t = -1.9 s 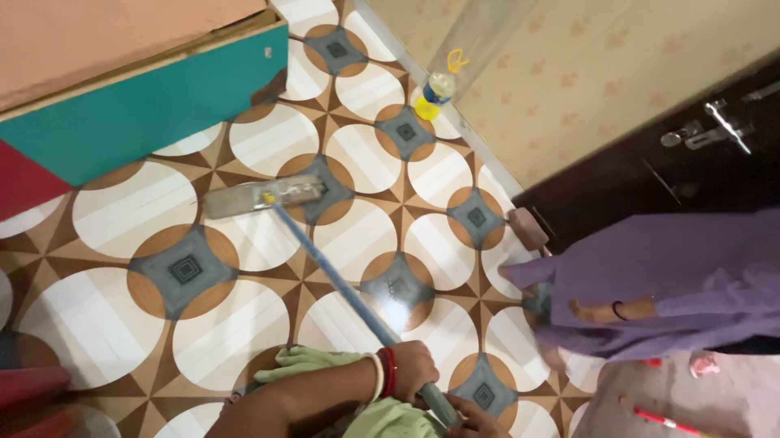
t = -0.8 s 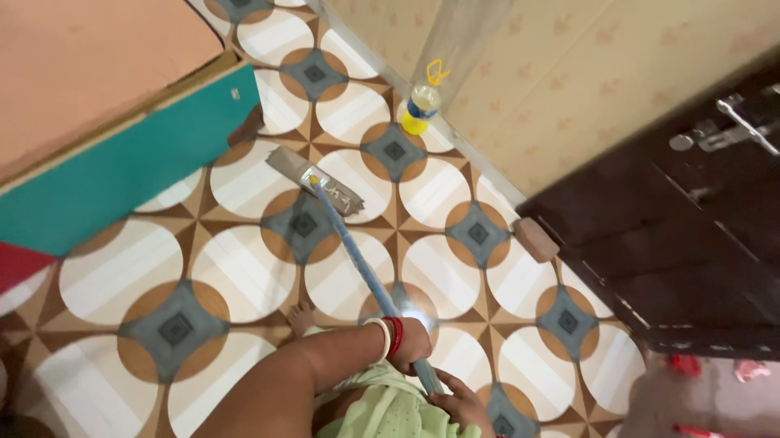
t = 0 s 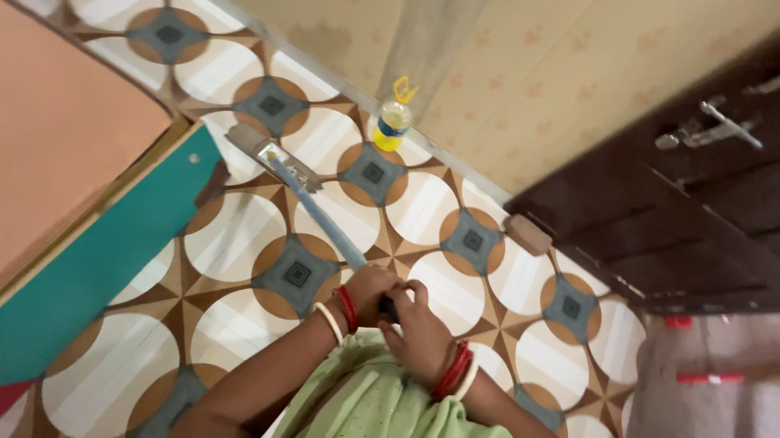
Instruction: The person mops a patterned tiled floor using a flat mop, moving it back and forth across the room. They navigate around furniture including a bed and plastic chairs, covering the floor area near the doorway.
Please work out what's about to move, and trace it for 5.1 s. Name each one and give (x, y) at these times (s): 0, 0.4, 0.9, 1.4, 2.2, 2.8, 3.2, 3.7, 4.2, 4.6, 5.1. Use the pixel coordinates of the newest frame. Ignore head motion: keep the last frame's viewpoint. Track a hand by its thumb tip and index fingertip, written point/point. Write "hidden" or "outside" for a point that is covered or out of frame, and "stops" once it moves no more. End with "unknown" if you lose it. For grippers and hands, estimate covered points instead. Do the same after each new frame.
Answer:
flat mop with blue-grey handle: (312, 208) (317, 155) (292, 60) (277, 39) outside outside outside outside outside outside outside
left hand: (399, 310)/(398, 296) (386, 252)/(384, 244) (349, 120)/(347, 117) (373, 117)/(372, 113) (282, 36)/(282, 31) (264, 3)/outside outside outside outside outside outside
right hand: (381, 325)/(387, 293) (363, 243)/(364, 235) (331, 97)/(329, 92) (335, 79)/(353, 79) outside outside outside outside outside outside outside

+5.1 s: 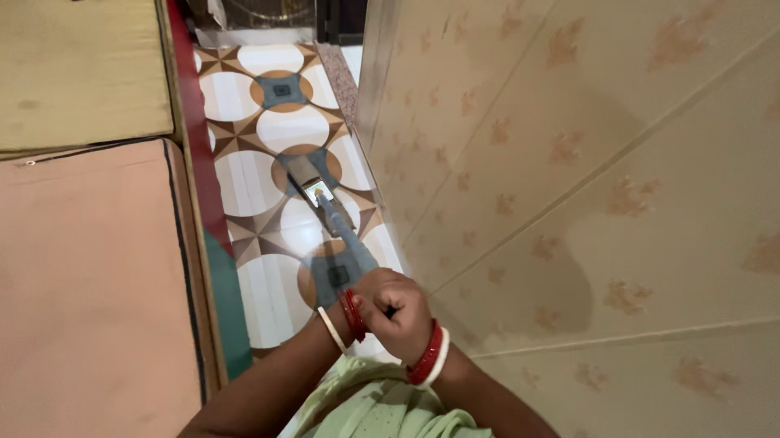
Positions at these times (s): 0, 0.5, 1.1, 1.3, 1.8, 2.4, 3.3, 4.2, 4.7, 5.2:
flat mop with blue-grey handle: (344, 231) (320, 206) (319, 140) (318, 121) (319, 87) (286, 21) (300, 29) (281, 31) (258, 18) outside
left hand: (401, 302)/(391, 305) (390, 304)/(380, 308) (362, 209)/(359, 212) (366, 190)/(364, 192) (365, 158)/(362, 154) (329, 83)/(327, 85) (354, 94)/(354, 89) (322, 87)/(319, 90) (309, 81)/(302, 83) (288, 78)/(281, 76)
right hand: (360, 300)/(392, 319) (328, 296)/(352, 308) (319, 189)/(331, 200) (331, 163)/(341, 177) (325, 134)/(347, 145) (288, 49)/(300, 60) (322, 62)/(340, 73) (280, 33)/(293, 43) (264, 24)/(279, 42) (219, 2)/(248, 11)

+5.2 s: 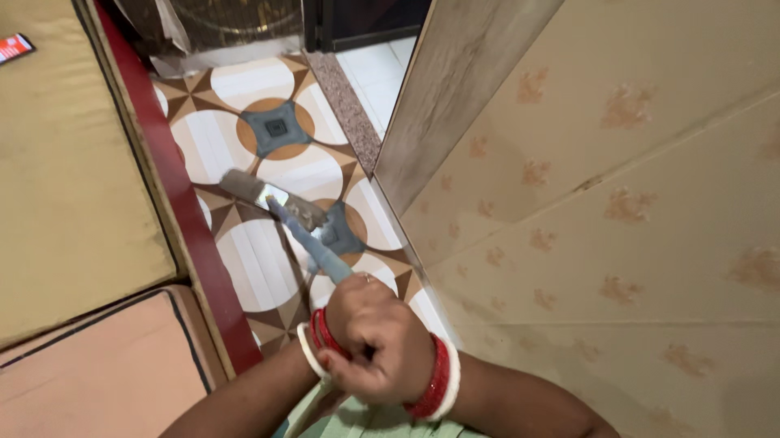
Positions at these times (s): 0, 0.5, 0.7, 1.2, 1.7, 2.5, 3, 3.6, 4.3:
flat mop with blue-grey handle: (308, 242) (283, 202) (287, 211) (357, 377) outside (353, 407) outside outside outside
left hand: (391, 326)/(377, 316) (346, 278)/(342, 273) (354, 297)/(352, 293) outside/(427, 437) outside outside outside outside outside
right hand: (326, 353)/(376, 354) (301, 288)/(306, 291) (316, 312)/(324, 316) outside outside outside outside outside outside

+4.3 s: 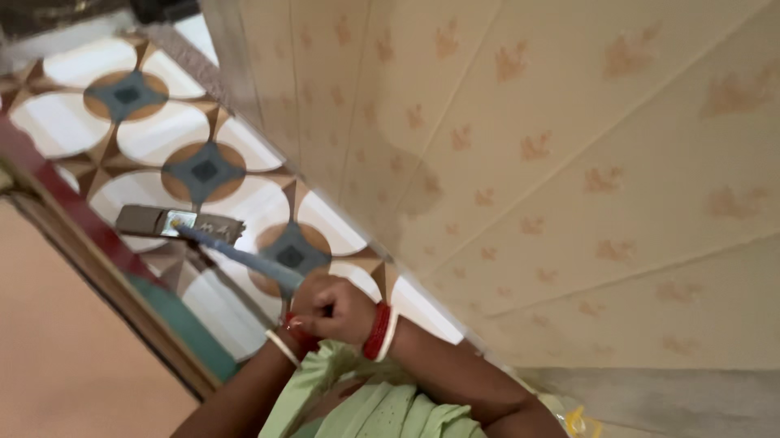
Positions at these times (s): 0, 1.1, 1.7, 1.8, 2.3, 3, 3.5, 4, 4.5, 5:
flat mop with blue-grey handle: (240, 257) (282, 305) (291, 293) (297, 290) (259, 263) (293, 300) (457, 423) outside (356, 408) outside
left hand: (292, 323)/(316, 318) (380, 374)/(372, 368) (403, 339)/(395, 336) (410, 348)/(403, 344) (332, 342)/(328, 343) (360, 350)/(356, 354) outside outside outside outside
right hand: (296, 327)/(322, 321) (330, 410)/(353, 398) (366, 364)/(401, 354) (369, 386)/(411, 362) (302, 363)/(344, 345) (350, 386)/(363, 386) outside outside outside outside

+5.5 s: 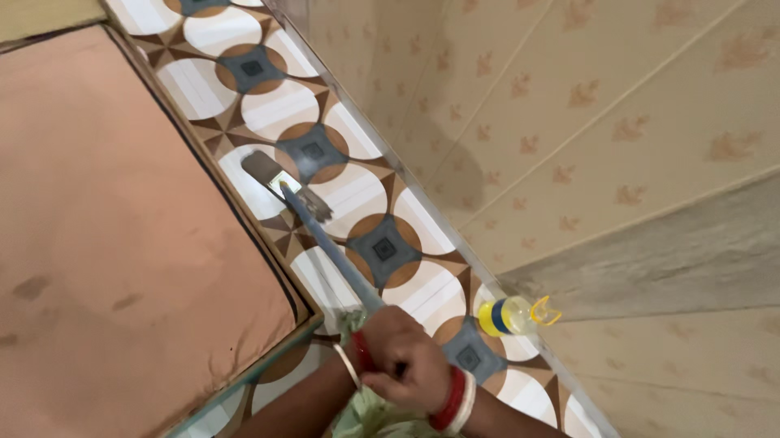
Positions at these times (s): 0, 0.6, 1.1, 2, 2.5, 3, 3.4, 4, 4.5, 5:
flat mop with blue-grey handle: (327, 245) (332, 261) outside outside outside outside (385, 414) outside outside outside
left hand: (402, 361)/(388, 356) (403, 356)/(391, 355) outside outside outside outside outside outside outside outside
right hand: (367, 382)/(402, 377) (368, 372)/(387, 384) outside outside outside outside outside outside outside outside

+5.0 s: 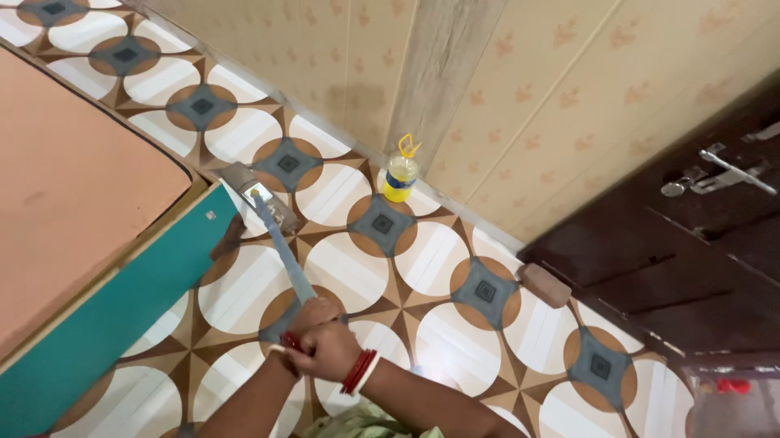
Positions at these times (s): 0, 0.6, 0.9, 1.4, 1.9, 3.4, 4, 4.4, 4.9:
flat mop with blue-grey handle: (283, 248) (262, 334) (341, 413) (432, 370) (491, 287) (336, 351) (317, 437) outside outside
left hand: (340, 321)/(336, 321) outside outside outside (489, 423)/(481, 390) outside outside outside outside
right hand: (288, 355)/(310, 361) (347, 431)/outside outside outside (497, 403)/(494, 423) outside outside outside outside

